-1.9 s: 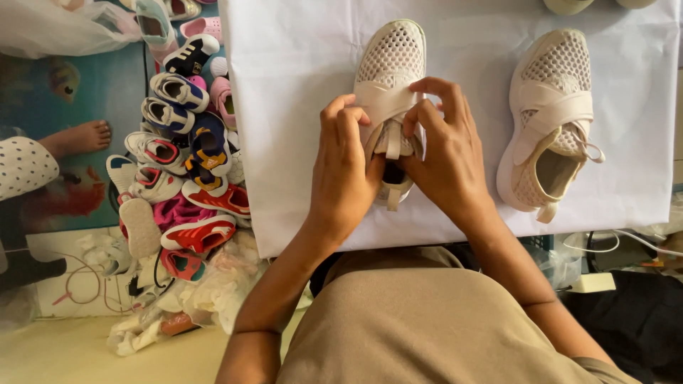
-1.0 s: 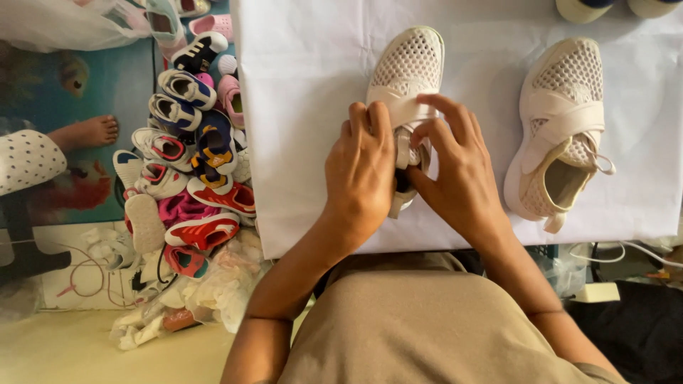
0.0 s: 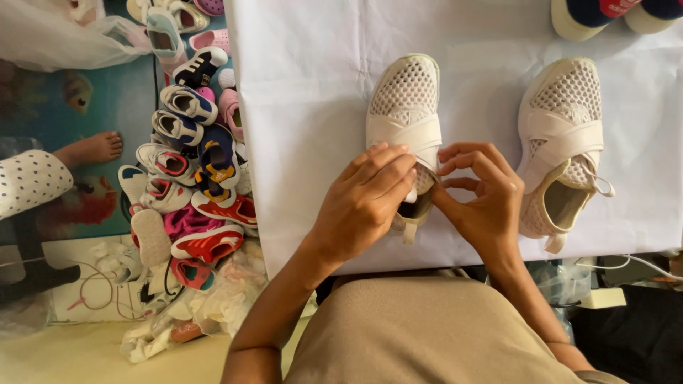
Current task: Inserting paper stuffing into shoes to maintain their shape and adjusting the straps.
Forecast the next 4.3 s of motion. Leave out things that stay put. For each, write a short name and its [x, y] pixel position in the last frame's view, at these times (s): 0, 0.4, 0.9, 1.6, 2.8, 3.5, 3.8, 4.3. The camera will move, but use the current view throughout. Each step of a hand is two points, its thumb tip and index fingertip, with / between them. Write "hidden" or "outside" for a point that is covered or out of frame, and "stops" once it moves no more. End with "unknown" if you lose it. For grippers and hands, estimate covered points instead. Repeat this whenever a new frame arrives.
left hand: [410, 180]/[413, 173] [417, 178]/[423, 170] [425, 177]/[445, 158] [428, 169]/[441, 163] [403, 187]/[376, 170] [412, 189]/[376, 139] [412, 188]/[423, 129] [406, 162]/[422, 134]
right hand: [429, 181]/[442, 174] [439, 161]/[449, 162] [447, 155]/[456, 155] [445, 156]/[452, 159] [415, 190]/[407, 178] [437, 177]/[456, 138] [432, 184]/[437, 125] [448, 168]/[423, 132]

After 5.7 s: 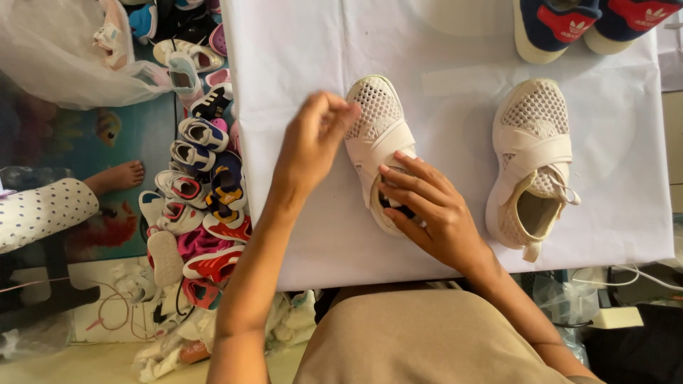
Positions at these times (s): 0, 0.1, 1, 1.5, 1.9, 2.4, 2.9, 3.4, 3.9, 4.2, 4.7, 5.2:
left hand: [355, 110]/[351, 113] [360, 98]/[337, 89] [380, 79]/[354, 96] [394, 193]/[395, 184] [406, 184]/[408, 182] [400, 182]/[409, 174] [403, 181]/[410, 177] [405, 184]/[414, 178] [409, 186]/[414, 184] [394, 203]/[403, 179] [381, 203]/[376, 183] [392, 202]/[368, 170]
right hand: [387, 208]/[381, 189] [388, 205]/[382, 189] [392, 205]/[384, 185] [414, 188]/[427, 173] [423, 182]/[428, 168] [423, 179]/[428, 171] [423, 177]/[426, 171] [425, 176]/[430, 170] [429, 175]/[432, 170] [422, 179]/[427, 161] [419, 190]/[407, 185] [418, 181]/[408, 179]

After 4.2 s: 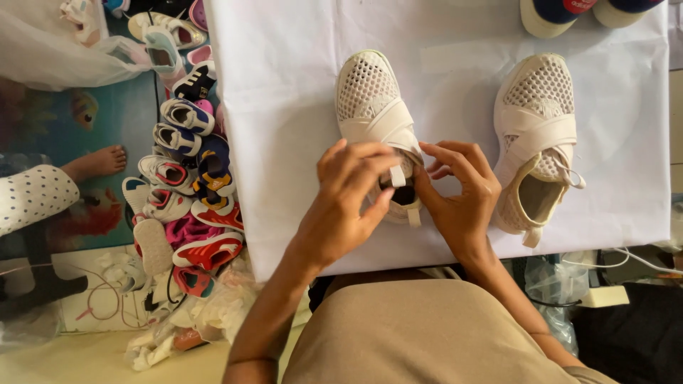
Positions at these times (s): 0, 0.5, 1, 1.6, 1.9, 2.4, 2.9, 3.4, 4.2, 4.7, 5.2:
left hand: [390, 190]/[399, 164] [375, 189]/[370, 169] [387, 188]/[362, 155] [377, 163]/[375, 155] [379, 181]/[363, 150] [378, 179]/[359, 151] [390, 195]/[353, 202] [387, 184]/[357, 197] [386, 181]/[360, 199] [384, 178]/[359, 211] [400, 209]/[376, 192]
right hand: [419, 163]/[424, 144] [416, 176]/[404, 170] [414, 165]/[404, 164] [407, 167]/[390, 167] [407, 171]/[391, 174] [418, 194]/[412, 181] [427, 169]/[428, 150] [429, 156]/[425, 159] [417, 174]/[442, 189] [421, 169]/[436, 188] [422, 168]/[434, 182]

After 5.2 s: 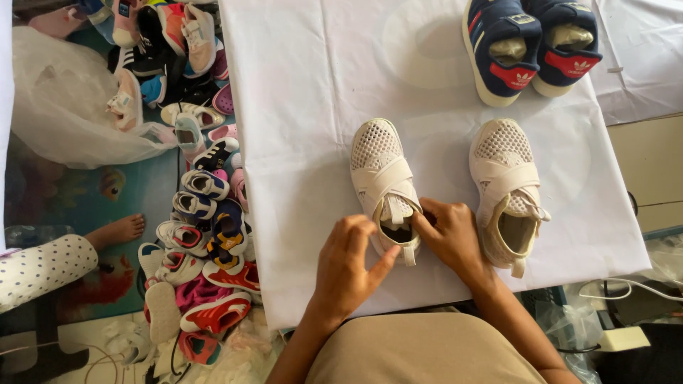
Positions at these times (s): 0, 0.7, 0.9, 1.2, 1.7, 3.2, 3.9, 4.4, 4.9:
white mesh sneaker with crossed straps: [384, 186] [384, 186] [386, 185] [388, 185] [376, 210] stops
left hand: [397, 246]/[375, 233] [407, 265]/[397, 243] [406, 262]/[404, 243] [405, 262]/[406, 245] [414, 279]/[406, 273] [403, 243]/[366, 190] [402, 247]/[389, 172] [409, 240]/[372, 178] [409, 248]/[381, 174]
right hand: [414, 213]/[426, 226] [409, 213]/[425, 225] [411, 213]/[421, 220] [413, 215]/[415, 201] [401, 235]/[407, 227] [409, 233]/[395, 219] [416, 235]/[402, 221] [408, 235]/[392, 223] [408, 235]/[393, 221]

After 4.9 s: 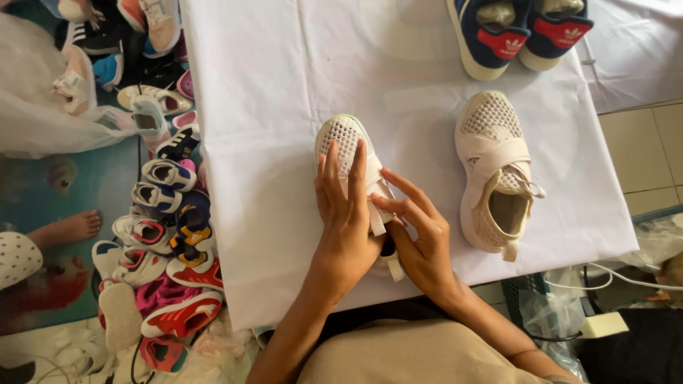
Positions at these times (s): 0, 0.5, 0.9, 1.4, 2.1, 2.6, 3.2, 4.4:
white mesh sneaker with crossed straps: [356, 190] [356, 191] [359, 193] [359, 192] [360, 193] [358, 193] [355, 185] [356, 175]
left hand: [391, 231]/[360, 145] [357, 238]/[353, 170] [357, 234]/[358, 171] [355, 222]/[358, 169] [357, 229]/[358, 164] [360, 242]/[336, 220] [356, 229]/[335, 234] [388, 266]/[368, 228]
right hand: [390, 215]/[373, 199] [387, 228]/[378, 187] [391, 227]/[380, 187] [393, 224]/[381, 189] [393, 226]/[383, 190] [390, 225]/[399, 226] [393, 216]/[410, 237] [389, 212]/[387, 208]

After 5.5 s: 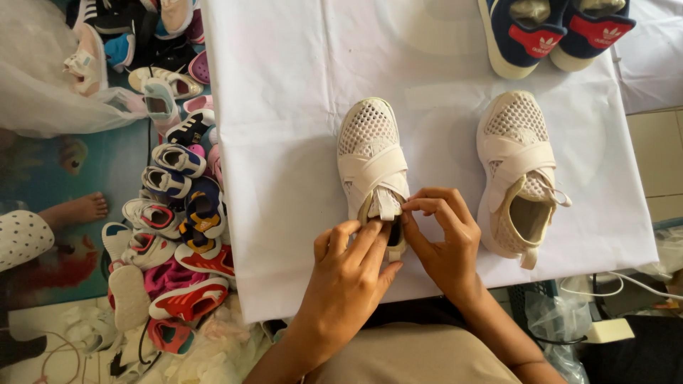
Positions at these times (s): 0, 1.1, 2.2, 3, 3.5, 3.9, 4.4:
left hand: [398, 266]/[386, 236] [413, 248]/[394, 237] [403, 253]/[396, 250] [376, 228]/[377, 203] [389, 235]/[365, 183] [390, 231]/[376, 166] [371, 215]/[380, 161]
right hand: [408, 208]/[407, 206] [405, 213]/[410, 211] [404, 215]/[411, 212] [380, 260]/[385, 233] [371, 261]/[421, 201] [358, 259]/[429, 190] [361, 267]/[422, 187]

